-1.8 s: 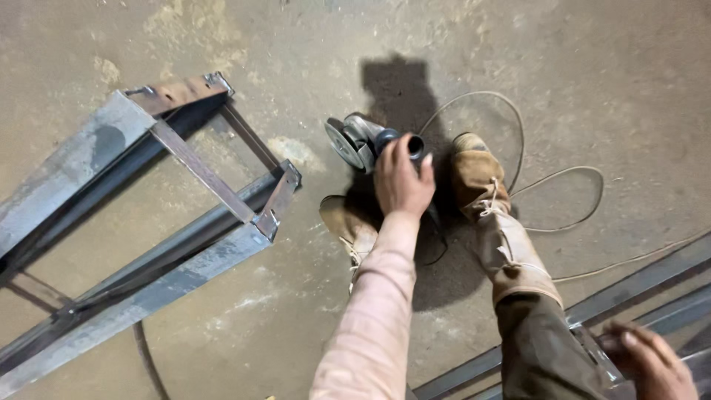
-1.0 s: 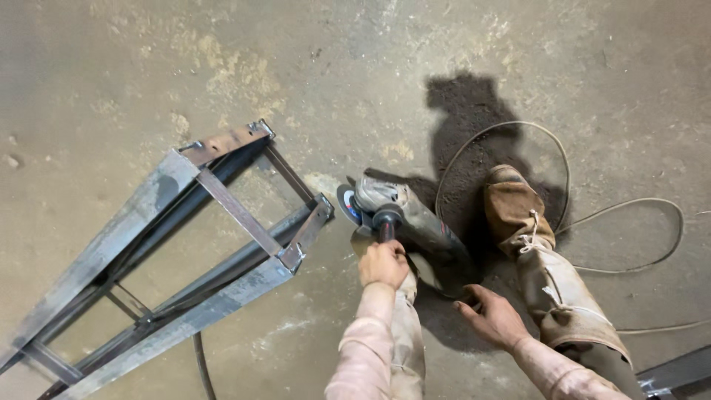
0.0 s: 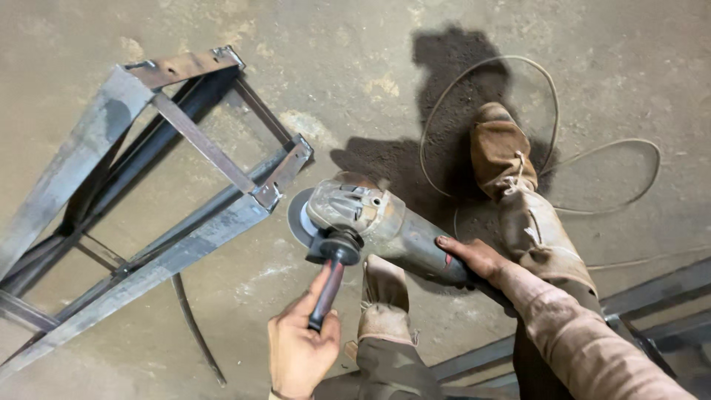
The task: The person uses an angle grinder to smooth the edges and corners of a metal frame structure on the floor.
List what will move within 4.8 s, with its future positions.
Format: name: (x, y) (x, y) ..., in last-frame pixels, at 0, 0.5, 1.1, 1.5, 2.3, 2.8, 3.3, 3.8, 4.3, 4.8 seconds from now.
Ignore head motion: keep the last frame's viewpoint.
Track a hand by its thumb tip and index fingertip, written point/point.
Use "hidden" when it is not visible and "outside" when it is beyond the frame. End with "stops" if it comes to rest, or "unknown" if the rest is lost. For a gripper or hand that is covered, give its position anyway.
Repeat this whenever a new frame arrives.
corded angle grinder: (398, 233) (382, 233) (378, 228) (382, 224) (385, 230) (372, 232) (371, 234) (388, 223) (389, 216) (392, 217)
left hand: (330, 310)/(330, 276) (314, 284)/(304, 267) (318, 277)/(309, 263) (323, 277)/(313, 262) (327, 279)/(316, 264) (346, 251)/(342, 238) unknown
right hand: (441, 239)/(444, 269) (423, 231)/(430, 267) (425, 227)/(427, 265) (427, 224)/(427, 265) (426, 229)/(429, 266) (444, 213)/(436, 247) (444, 187)/(434, 223) (428, 186)/(421, 225) (428, 217)/(426, 257) (430, 219)/(428, 261)

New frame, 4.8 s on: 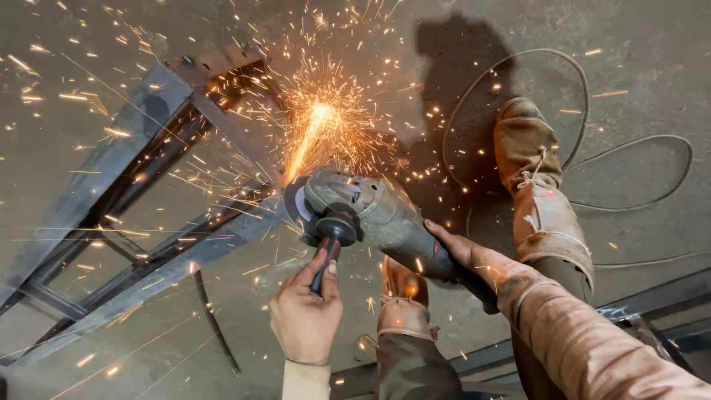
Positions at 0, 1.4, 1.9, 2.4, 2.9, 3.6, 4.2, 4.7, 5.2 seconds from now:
corded angle grinder: (389, 220) (389, 221) (386, 222) (386, 223) (389, 218) (385, 204) stops
left hand: (329, 265)/(321, 248) (332, 265)/(323, 245) (333, 267)/(315, 247) (328, 263)/(314, 245) (321, 272)/(317, 247) (321, 258)/(307, 246) (334, 262)/(312, 256) stops
right hand: (429, 221)/(427, 262) (427, 219)/(424, 258) (425, 222)/(425, 264) (426, 226)/(429, 266) (430, 228)/(441, 257) (420, 225)/(419, 249) (423, 217)/(425, 244) stops

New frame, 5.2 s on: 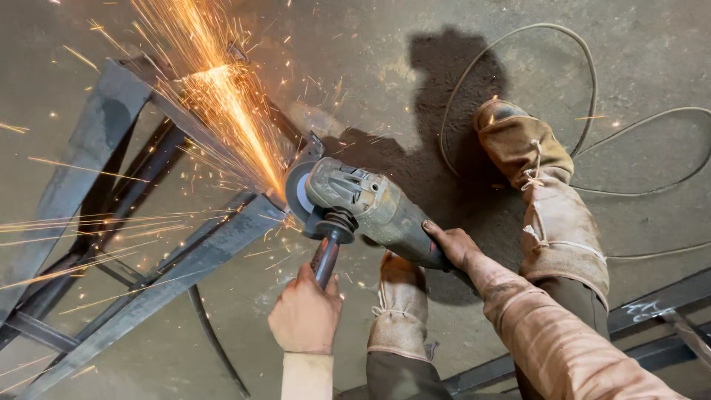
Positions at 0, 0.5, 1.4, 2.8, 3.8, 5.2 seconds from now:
corded angle grinder: (386, 211) (385, 205) (380, 209) (391, 189) (381, 185) (387, 202)
left hand: (336, 281)/(312, 282) (330, 272)/(308, 276) (333, 272)/(306, 276) (335, 259)/(307, 229) (326, 253)/(306, 253) (336, 257)/(314, 264)
right hand: (427, 224)/(433, 253) (426, 217)/(434, 246) (421, 218)/(426, 248) (427, 207)/(432, 228) (421, 198)/(429, 215) (423, 218)/(428, 244)

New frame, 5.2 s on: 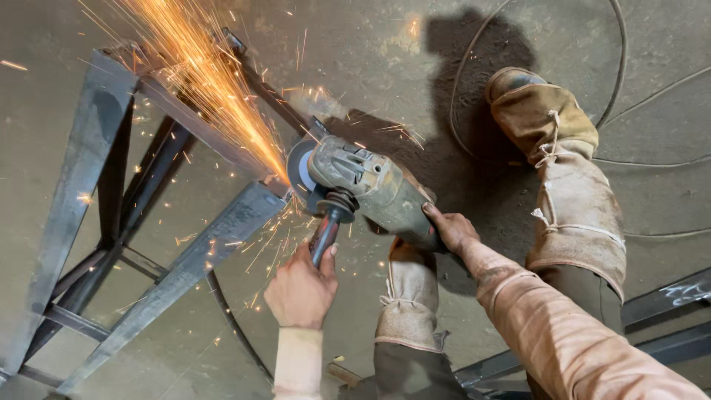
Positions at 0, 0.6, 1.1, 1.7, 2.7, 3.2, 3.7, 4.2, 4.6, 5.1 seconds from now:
corded angle grinder: (387, 192) (383, 181) (382, 178) (375, 171) (395, 157) (396, 157) (383, 197) (383, 201) (390, 213) (385, 209)
left hand: (332, 248)/(311, 256) (327, 243)/(306, 246) (326, 246)/(307, 244) (319, 240)/(303, 248) (340, 214)/(326, 218) (342, 215)/(332, 212) (335, 241)/(318, 224) (339, 251)/(315, 237) (347, 259)/(331, 252) (335, 247)/(328, 246)
right hand: (426, 207)/(433, 234) (423, 195)/(430, 220) (423, 189)/(432, 209) (420, 186)/(439, 190) (441, 157)/(467, 180) (440, 165)/(469, 182) (428, 204)/(438, 228) (424, 212)/(435, 234) (428, 220)/(438, 248) (424, 216)/(429, 245)

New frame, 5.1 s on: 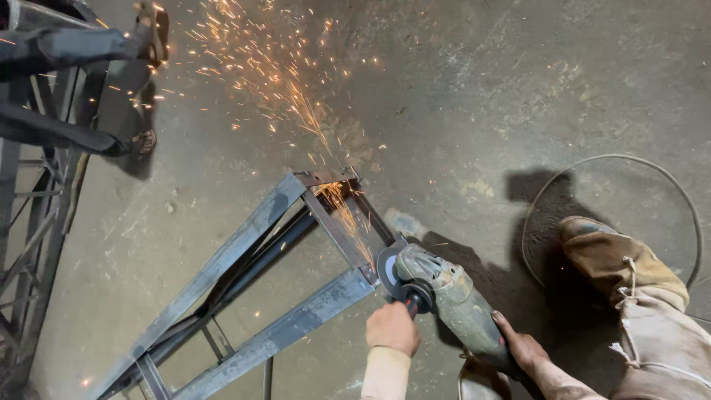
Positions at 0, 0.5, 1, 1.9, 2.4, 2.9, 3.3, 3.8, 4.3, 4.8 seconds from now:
corded angle grinder: (457, 298) (455, 292) (459, 283) (457, 267) (457, 270) (461, 287) (463, 286) (470, 300) (462, 281) (470, 287)
left hand: (408, 324)/(401, 322) (415, 324)/(395, 315) (419, 323)/(397, 312) (416, 325)/(393, 316) (415, 324)/(392, 313) (422, 336)/(398, 321) (426, 336)/(401, 321) (432, 346)/(408, 334) (430, 335)/(405, 320) (430, 335)/(406, 324)
right hand: (494, 312)/(498, 347) (495, 308)/(502, 330) (498, 302)/(505, 317) (499, 283)/(512, 294) (496, 288)/(506, 300) (500, 305)/(503, 323) (501, 308)/(503, 334) (505, 321)/(512, 354) (501, 304)/(505, 336) (507, 308)/(511, 337)

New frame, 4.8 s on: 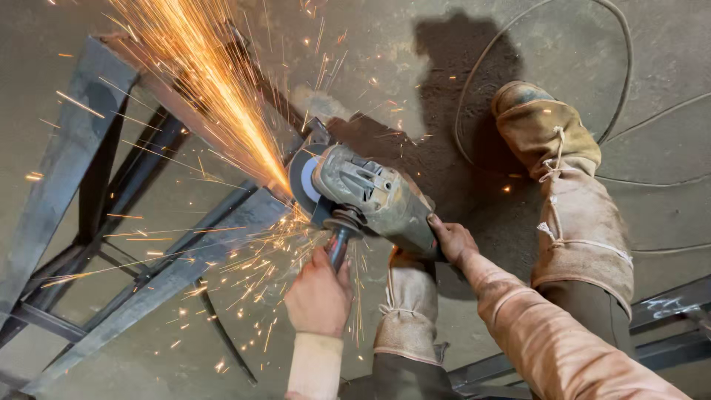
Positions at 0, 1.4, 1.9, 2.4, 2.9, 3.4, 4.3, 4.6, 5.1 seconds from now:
corded angle grinder: (392, 201) (377, 183) (374, 183) (377, 182) (372, 174) (380, 183) (384, 224) (383, 204) (387, 205)
left hand: (348, 263)/(321, 255) (333, 249)/(309, 241) (330, 249)/(306, 242) (327, 245)/(305, 235) (327, 243)/(303, 233) (334, 248)/(311, 239) (342, 280)/(317, 275) (343, 264)/(318, 259) (349, 265)/(323, 260)
right hand: (429, 216)/(433, 240) (422, 191)/(447, 209) (419, 191)/(429, 211) (418, 190)/(430, 202) (418, 186)/(434, 193) (424, 194)/(432, 218) (427, 231)/(435, 261) (425, 216)/(432, 247) (428, 215)/(433, 246)

